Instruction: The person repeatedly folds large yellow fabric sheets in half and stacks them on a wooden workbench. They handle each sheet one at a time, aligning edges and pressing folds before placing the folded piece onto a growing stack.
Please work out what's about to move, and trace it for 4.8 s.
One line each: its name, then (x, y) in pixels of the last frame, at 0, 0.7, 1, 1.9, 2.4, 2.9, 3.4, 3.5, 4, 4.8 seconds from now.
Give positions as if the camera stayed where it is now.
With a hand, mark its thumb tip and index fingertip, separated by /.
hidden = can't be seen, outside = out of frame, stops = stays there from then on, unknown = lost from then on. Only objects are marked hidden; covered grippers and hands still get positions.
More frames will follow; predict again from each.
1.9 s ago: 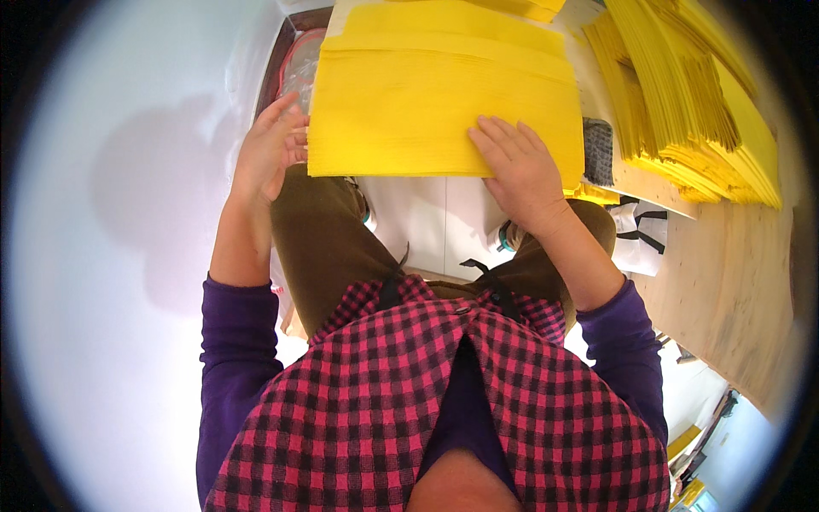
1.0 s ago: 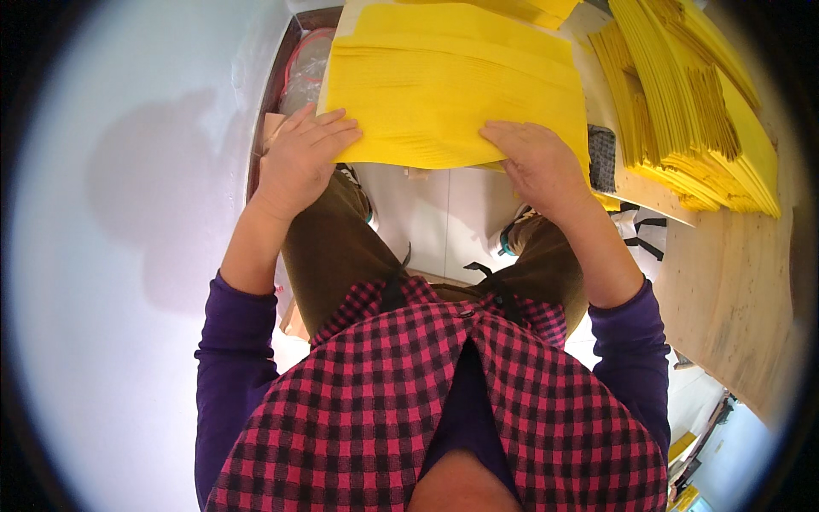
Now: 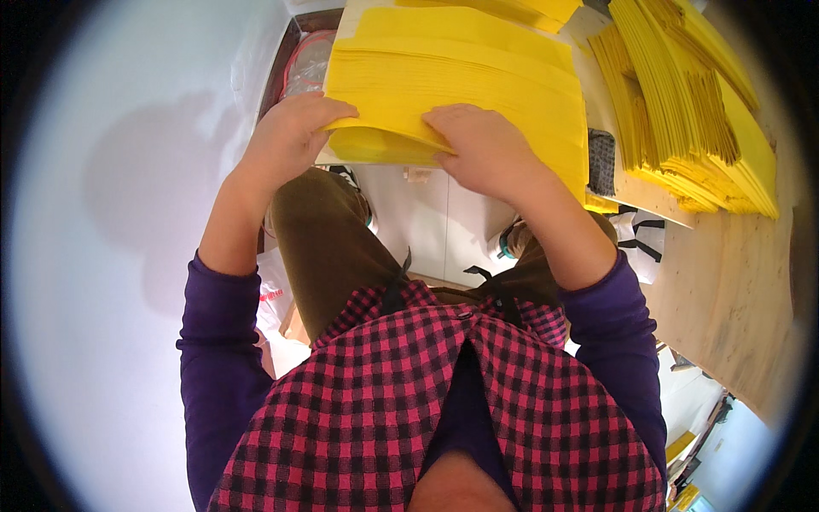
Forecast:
bunch of yellow fabric sheets: (454, 100) (455, 96) (455, 94) (460, 98) (463, 94) (437, 88) (408, 92) (407, 92) (404, 94) (412, 97)
left hand: (324, 125)/(349, 110) (347, 75)/(350, 71) (341, 83)/(341, 74) (334, 78)/(332, 68) (338, 79)/(334, 65) (339, 106)/(332, 79) (346, 136)/(350, 107) (347, 139)/(351, 110) (353, 142)/(356, 112) (350, 139)/(362, 112)
right hand: (444, 153)/(437, 128) (559, 112)/(556, 104) (553, 110)/(549, 101) (574, 125)/(592, 98) (581, 117)/(593, 97) (481, 65)/(477, 40) (399, 86)/(381, 40) (394, 94)/(373, 42) (395, 93)/(369, 47) (431, 92)/(392, 50)

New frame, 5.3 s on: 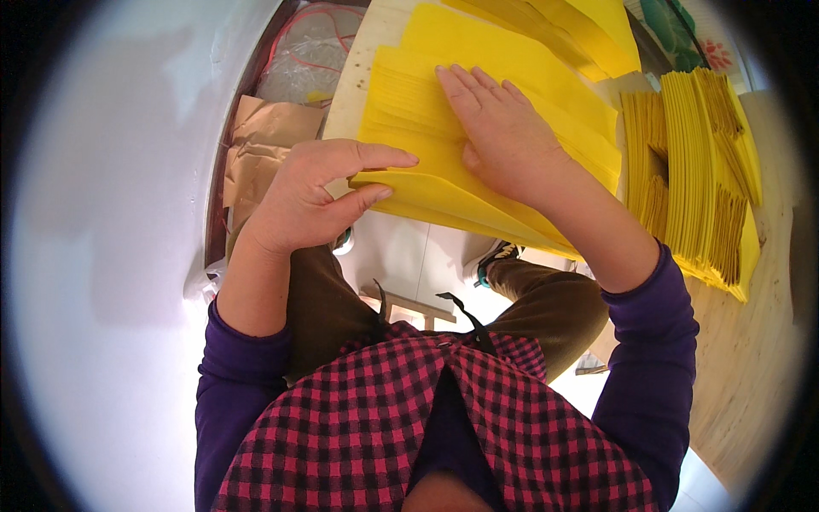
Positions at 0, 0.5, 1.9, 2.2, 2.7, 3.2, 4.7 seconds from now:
bunch of yellow fabric sheets: (466, 148) (476, 143) (506, 171) (511, 160) (515, 164) (526, 151) (523, 151)
left hand: (383, 186)/(409, 161) (381, 186)/(410, 160) (357, 197)/(372, 151) (361, 191)/(370, 164) (364, 163)/(369, 154) (338, 134)/(345, 117) (358, 126)/(354, 83)
right hand: (472, 132)/(446, 71) (508, 75)/(489, 40) (588, 257)/(582, 234) (589, 248)/(586, 227) (596, 249)/(597, 236) (608, 226)/(609, 213) (515, 221)/(557, 161)

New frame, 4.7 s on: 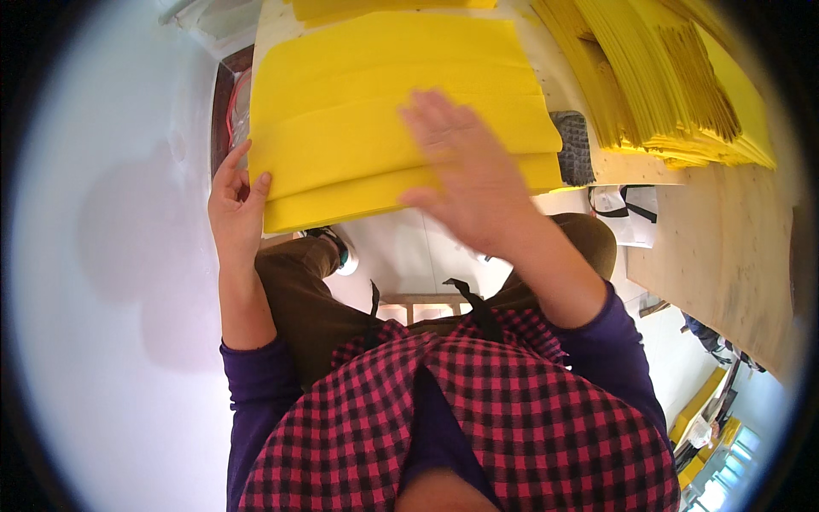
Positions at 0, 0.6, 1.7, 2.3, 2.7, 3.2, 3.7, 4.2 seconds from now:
bunch of yellow fabric sheets: (402, 118) (394, 114) (410, 104) (402, 97) (395, 97) (397, 94) (402, 92) (406, 97)
left hand: (266, 174)/(250, 144) (248, 169)/(235, 142) (419, 128)/(416, 87) unknown
right hand: (412, 188)/(421, 108) (463, 159)/(485, 103) (568, 162)/(537, 156) (554, 94)/(534, 96) (510, 54)/(506, 64) (506, 60)/(510, 58) (523, 53)/(523, 55) (523, 37)/(518, 43)

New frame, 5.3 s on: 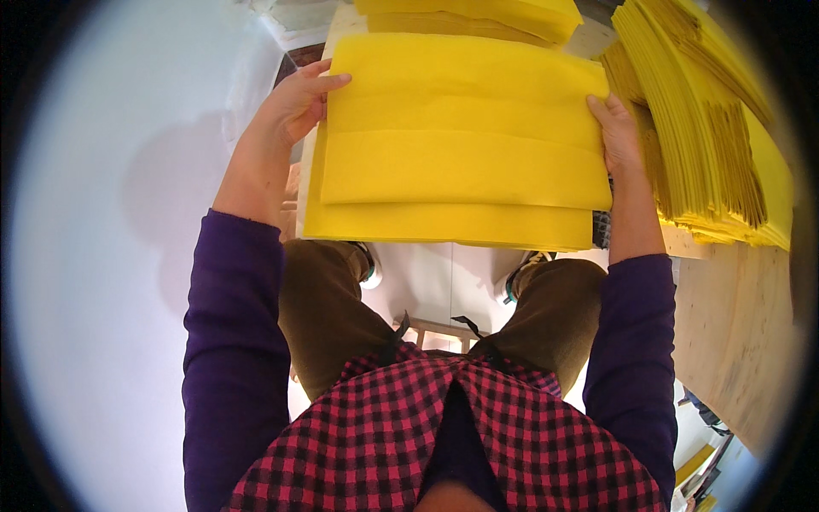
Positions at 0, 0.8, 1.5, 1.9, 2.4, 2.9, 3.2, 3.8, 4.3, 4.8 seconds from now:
bunch of yellow fabric sheets: (466, 128) (469, 134) (472, 151) (468, 153) (479, 151) (481, 150) (480, 152) (484, 156) (481, 152) (482, 148)
left hand: (347, 73)/(352, 61) (340, 102)/(343, 89) (345, 145)/(347, 121) (332, 65)/(335, 22) (483, 133)/(465, 97) (460, 118)/(444, 100) (415, 107)/(400, 98) (382, 120)/(371, 93) (351, 82)/(344, 56) (314, 86)/(317, 63)
right hand: (589, 95)/(583, 86) (595, 112)/(593, 99) (590, 141)/(592, 136) (588, 134)/(588, 133) (587, 133)/(585, 126) (586, 132)/(584, 124) (588, 129)/(585, 125) (593, 129)/(587, 123) (592, 131)/(587, 122) (599, 129)/(592, 120)

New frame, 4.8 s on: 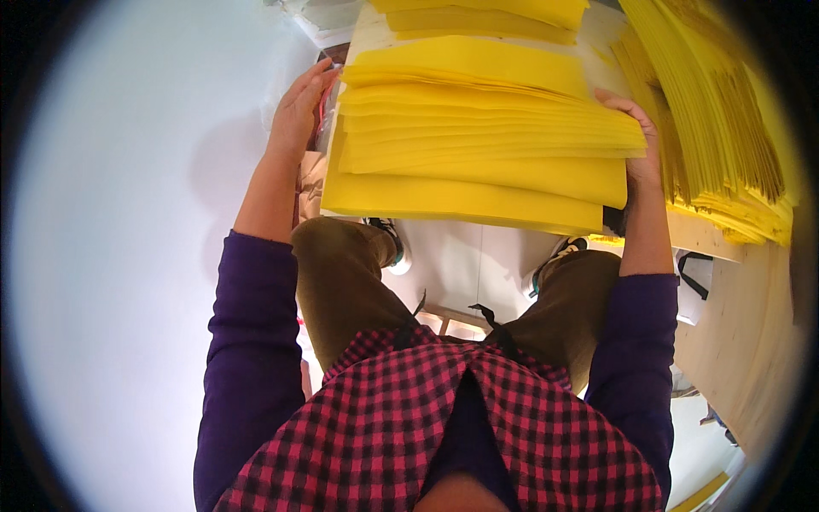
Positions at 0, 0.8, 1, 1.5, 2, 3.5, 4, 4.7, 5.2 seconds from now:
bunch of yellow fabric sheets: (486, 131) (479, 113) (476, 108) (478, 109) (477, 105) (471, 119) (473, 121) (474, 120) (482, 114)
left hand: (326, 82)/(330, 61) (351, 80)/(356, 53) (345, 62)/(356, 47) (330, 44)/(359, 51) (324, 43)/(362, 50) (369, 136)/(375, 88) (365, 159)/(370, 114) (354, 59)/(358, 59) (333, 52)/(331, 47)
right hand: (611, 110)/(603, 101) (617, 76)/(615, 71) (609, 65)/(616, 64) (599, 72)/(601, 70) (592, 79)/(592, 78) (594, 75)/(594, 76) (594, 76)/(593, 78) stops

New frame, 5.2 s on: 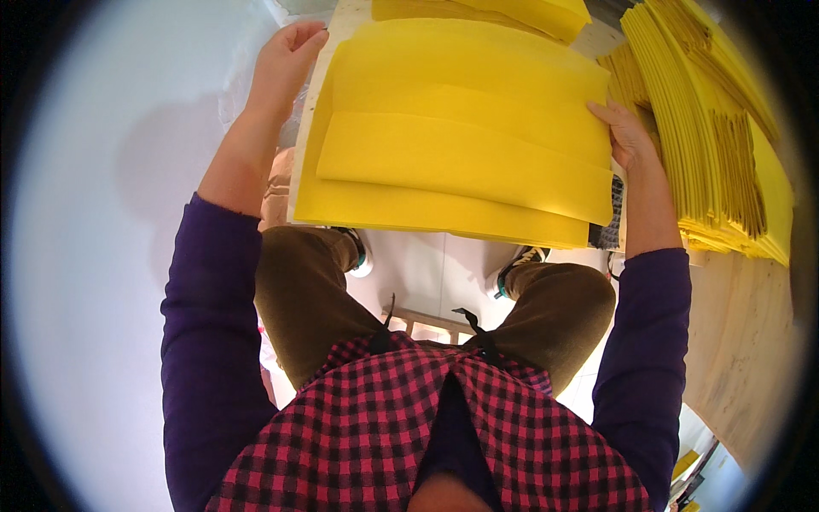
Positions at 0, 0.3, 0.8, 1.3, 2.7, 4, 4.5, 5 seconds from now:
bunch of yellow fabric sheets: (467, 118) (471, 122) (478, 108) (476, 109) (472, 144) (486, 144) (483, 138) (480, 135)
left hand: (326, 34)/(322, 29) (339, 69)/(334, 61) (360, 52)/(363, 44) (363, 63)/(370, 43) (308, 90)/(329, 81) (434, 134)/(438, 93) (424, 117)/(434, 91) (387, 101)/(384, 90)
right hand: (588, 100)/(581, 97) (598, 97)/(594, 91) (615, 101)/(614, 90) (609, 101)/(607, 93) (592, 158)/(593, 152) (545, 145)/(572, 122) (554, 112)/(554, 101) (567, 118)/(571, 110)

